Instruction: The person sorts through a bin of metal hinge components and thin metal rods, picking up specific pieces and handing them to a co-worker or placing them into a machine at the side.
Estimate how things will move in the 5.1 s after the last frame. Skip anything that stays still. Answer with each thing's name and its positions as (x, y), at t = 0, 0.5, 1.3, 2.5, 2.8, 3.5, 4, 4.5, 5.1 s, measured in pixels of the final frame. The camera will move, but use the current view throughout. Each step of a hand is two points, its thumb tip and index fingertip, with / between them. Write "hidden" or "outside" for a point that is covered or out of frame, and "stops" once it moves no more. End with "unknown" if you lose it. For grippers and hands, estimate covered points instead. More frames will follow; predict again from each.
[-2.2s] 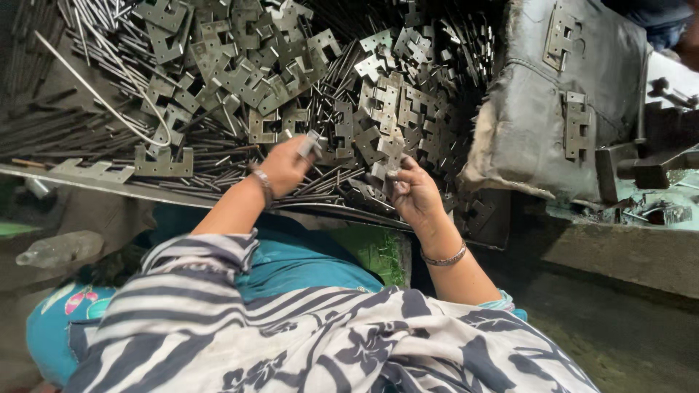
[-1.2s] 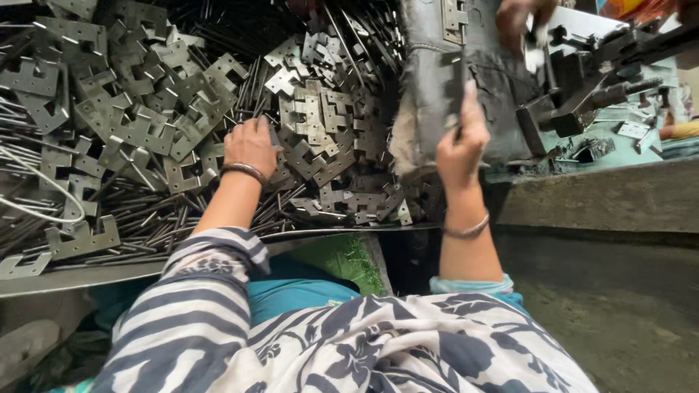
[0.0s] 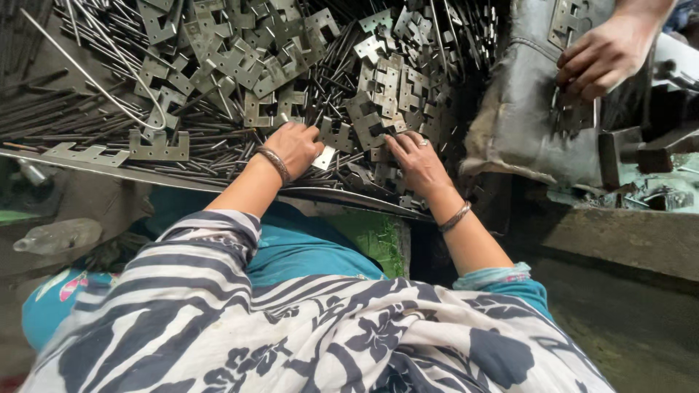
notched steel hinge leaf: (319, 155) (307, 150) (337, 177) (474, 115) (567, 82) (555, 102) (555, 102) hidden hidden
notched steel hinge leaf: (371, 131) (382, 141) (341, 176) (475, 117) (569, 83) (560, 101) (560, 101) hidden hidden
notched steel hinge leaf: hidden hidden hidden hidden hidden (313, 145) (289, 144) (134, 120) (307, 159)
notched steel hinge leaf: hidden hidden hidden hidden hidden (380, 89) (364, 120) (347, 114) (314, 163)
left hand: (312, 153)/(314, 150) (310, 125)/(322, 122) (309, 124)/(349, 140) (366, 150)/(346, 117) (343, 150)/(320, 117) (296, 145)/(296, 145) (288, 140)/(289, 131) (182, 143)/(160, 92) (287, 130)/(315, 138)
right hand: (408, 170)/(388, 135) (390, 159)/(393, 134) (352, 204)/(340, 159) (484, 139)/(488, 121) (568, 110)/(584, 77) (376, 114)/(385, 70) (371, 120)/(376, 97) (343, 125)/(340, 107) (333, 178)/(315, 143)

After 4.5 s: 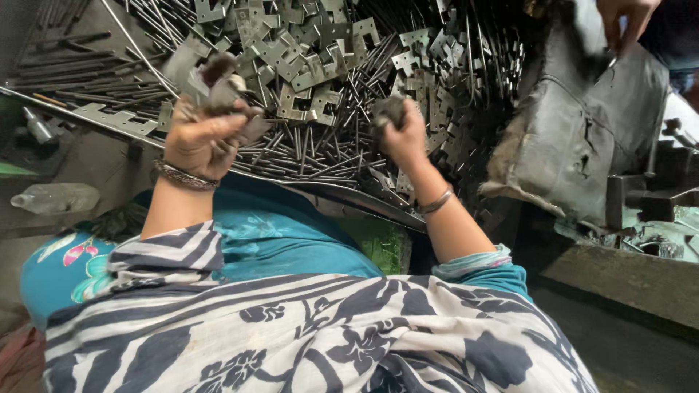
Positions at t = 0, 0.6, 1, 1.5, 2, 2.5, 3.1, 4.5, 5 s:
notched steel hinge leaf: (210, 85) (348, 152) (626, 122) (591, 146) (591, 146) hidden hidden hidden hidden
notched steel hinge leaf: (387, 116) (354, 157) (628, 122) (595, 146) (595, 146) hidden hidden hidden hidden
notched steel hinge leaf: hidden hidden hidden (402, 127) (321, 88) (364, 99) (336, 131) (575, 144) hidden
notched steel hinge leaf: hidden hidden hidden hidden (415, 117) (446, 146) (422, 133) (581, 145) hidden
notched steel hinge leaf: hidden hidden hidden hidden hidden hidden hidden (299, 112) (362, 125)
thin steel rod: hidden hidden hidden hidden hidden hidden (353, 152) (570, 142) hidden
left hand: (247, 115)/(235, 63) (335, 121)/(357, 133) (413, 167)/(419, 138) (409, 142)/(406, 132) (263, 16)/(323, 46) (369, 107)/(353, 92) (339, 104)/(351, 102) (290, 118)/(271, 98) (361, 142)/(356, 122)
right hand: (380, 125)/(382, 108) (368, 175)/(357, 138) (609, 147)/(633, 119) (441, 131)/(455, 108) (411, 140)/(420, 107) (442, 156)/(446, 141) (420, 154)/(433, 117) (394, 137)/(404, 111) (462, 156)/(478, 133)

